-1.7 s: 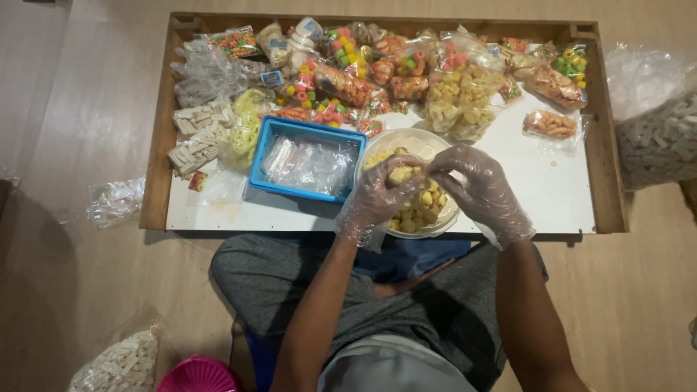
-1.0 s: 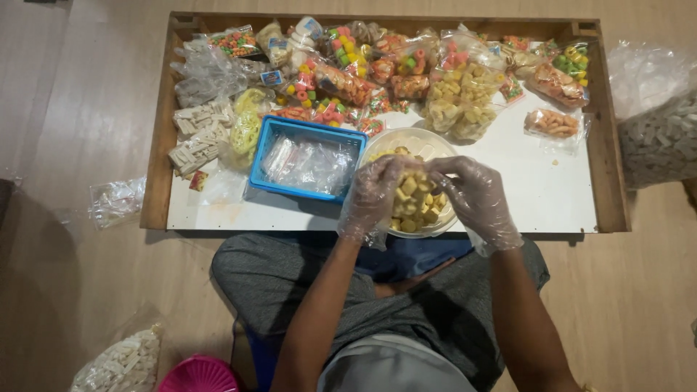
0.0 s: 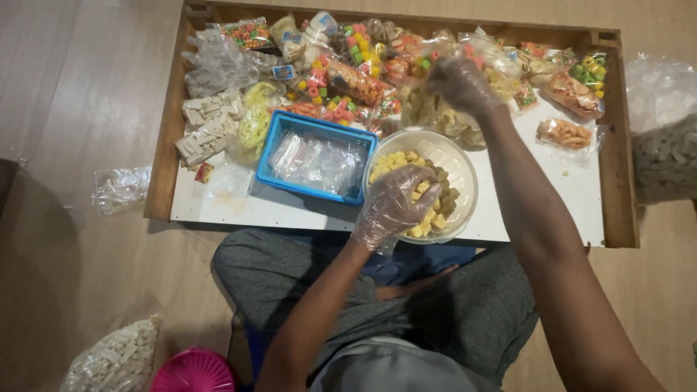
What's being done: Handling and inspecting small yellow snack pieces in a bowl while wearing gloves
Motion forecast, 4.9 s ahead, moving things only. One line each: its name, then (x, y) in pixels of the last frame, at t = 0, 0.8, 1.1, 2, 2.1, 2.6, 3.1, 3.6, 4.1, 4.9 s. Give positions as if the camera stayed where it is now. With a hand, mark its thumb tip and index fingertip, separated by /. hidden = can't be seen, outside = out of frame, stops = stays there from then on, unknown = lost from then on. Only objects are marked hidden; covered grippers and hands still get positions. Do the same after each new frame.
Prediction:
small clear zip bag: hidden hidden hidden hidden hidden hidden (318, 165) (317, 148) (408, 189) (420, 204)
left hand: (435, 183)/(432, 176) (438, 182)/(433, 181) (434, 186)/(428, 183) (436, 182)/(430, 182) (438, 180)/(432, 179) (341, 150)/(332, 146) (339, 162)/(324, 163) (282, 148)/(294, 150) (372, 170)/(378, 171) (386, 176)/(387, 179)
right hand: (432, 83)/(431, 89) (407, 123)/(409, 120) (407, 128)/(405, 127) (427, 111)/(419, 102) (433, 115)/(428, 104) (422, 200)/(420, 190) (421, 199)/(420, 190) (421, 197)/(422, 189) (432, 191)/(423, 185) (463, 210)/(462, 215)

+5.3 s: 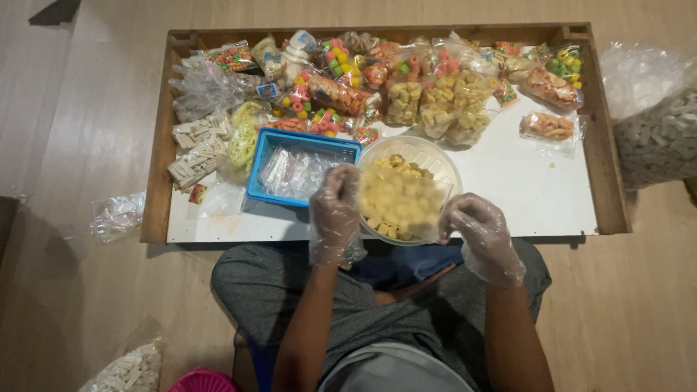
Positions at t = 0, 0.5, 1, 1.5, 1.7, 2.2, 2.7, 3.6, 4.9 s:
small clear zip bag: (401, 201) (434, 198) (427, 197) (421, 202) (418, 205) (409, 195) (413, 215) (426, 219) (429, 210)
left hand: (356, 175)/(356, 174) (433, 216)/(427, 204) (416, 212)/(419, 202) (416, 210)/(418, 204) (413, 204)/(412, 199) (407, 214)/(412, 210) (383, 188)/(384, 195) (444, 226)/(443, 182) (448, 227)/(443, 196)
right hand: (448, 213)/(448, 217) (429, 219)/(425, 216) (415, 216)/(418, 207) (415, 212)/(416, 212) (417, 207)/(418, 207) (431, 199)/(433, 193) (436, 216)/(441, 207) (435, 208)/(435, 202) (439, 218)/(429, 207)

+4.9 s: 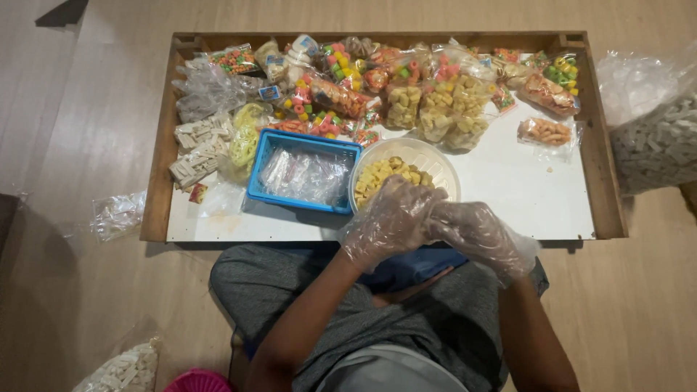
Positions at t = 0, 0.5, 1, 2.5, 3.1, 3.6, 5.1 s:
small clear zip bag: (427, 212) (427, 221) (410, 200) (414, 201) (406, 186) (392, 177) (402, 185)
left hand: (446, 229)/(440, 198) (443, 232)/(442, 195) (379, 214)/(388, 170) (429, 230)/(421, 164) (431, 208)/(419, 152) (408, 177)/(397, 139) (426, 198)/(410, 154)
right hand: (436, 220)/(427, 209) (430, 237)/(421, 215) (456, 228)/(447, 203) (443, 218)/(434, 196) (461, 178)/(458, 165) (412, 186)/(421, 187) (413, 180)/(410, 163)

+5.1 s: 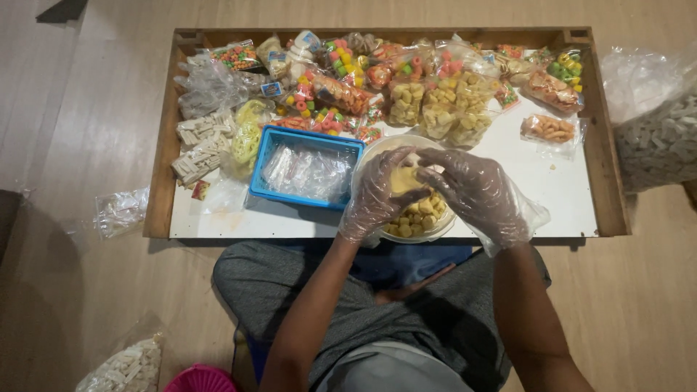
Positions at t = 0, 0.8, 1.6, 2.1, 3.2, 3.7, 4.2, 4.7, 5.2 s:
small clear zip bag: (405, 180) (399, 175) (402, 174) (407, 177) (424, 177) (427, 172) (401, 176) (404, 178) (399, 174)
left hand: (430, 193)/(413, 149) (423, 183)/(400, 145) (424, 181)/(403, 143) (430, 188)/(409, 147) (426, 201)/(419, 181) (428, 195)/(409, 185) (430, 189)/(401, 143) stops
right hand: (418, 174)/(415, 157) (439, 162)/(435, 155) (419, 189)/(417, 184) (428, 174)/(425, 158) (456, 173)/(467, 167) (459, 165)/(468, 156) (412, 178)/(422, 181) (442, 156)/(435, 146) (408, 212)/(412, 193)

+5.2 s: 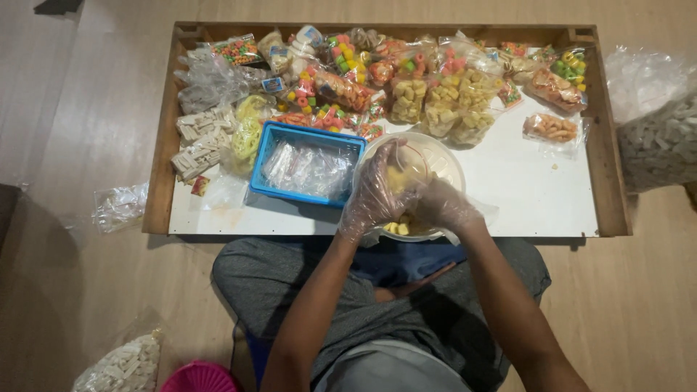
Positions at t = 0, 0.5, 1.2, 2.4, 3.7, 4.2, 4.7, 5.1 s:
left hand: (427, 185)/(406, 136) (423, 188)/(410, 145) (442, 185)/(405, 142) (428, 186)/(402, 139) (429, 181)/(411, 148) (422, 179)/(408, 143) (431, 186)/(408, 145) (432, 188)/(412, 148)
right hand: (411, 210)/(415, 191) (436, 162)/(431, 144) (429, 175)/(429, 172) (416, 212)/(421, 201) (442, 160)/(438, 151) (411, 209)/(409, 194) (431, 175)/(426, 160) (424, 179)/(425, 156)

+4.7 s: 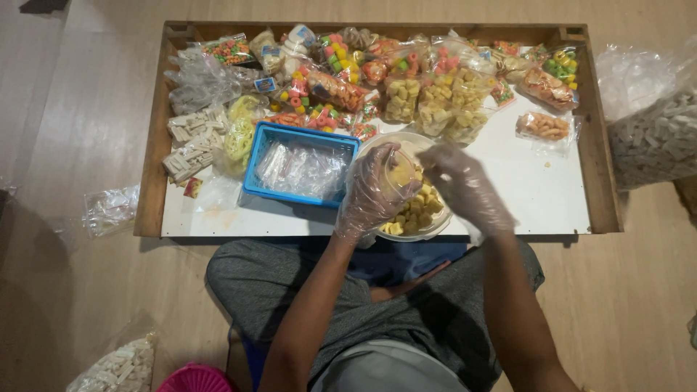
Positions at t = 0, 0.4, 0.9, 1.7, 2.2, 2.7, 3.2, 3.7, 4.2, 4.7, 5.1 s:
small clear zip bag: (401, 171) (404, 175) (397, 172) (417, 166) (415, 166) (405, 169) (408, 167) (393, 168) (393, 173) (395, 172) (400, 173)
left hand: (423, 187)/(399, 146) (424, 189)/(403, 148) (423, 189)/(399, 144) (419, 178)/(407, 168) (422, 187)/(408, 170) (425, 184)/(412, 175) (411, 184)/(404, 156) (410, 177)/(386, 137) (420, 191)/(391, 141) (414, 180)/(396, 142) (422, 188)/(404, 151)
right hand: (424, 175)/(418, 160) (415, 180)/(416, 157) (397, 196)/(395, 183) (453, 164)/(448, 171) (437, 165)/(440, 169) (428, 167)/(420, 163) (437, 162)/(432, 160) (398, 172)/(405, 178) (421, 163)/(418, 152) (404, 191)/(411, 172) (420, 171)/(422, 149)

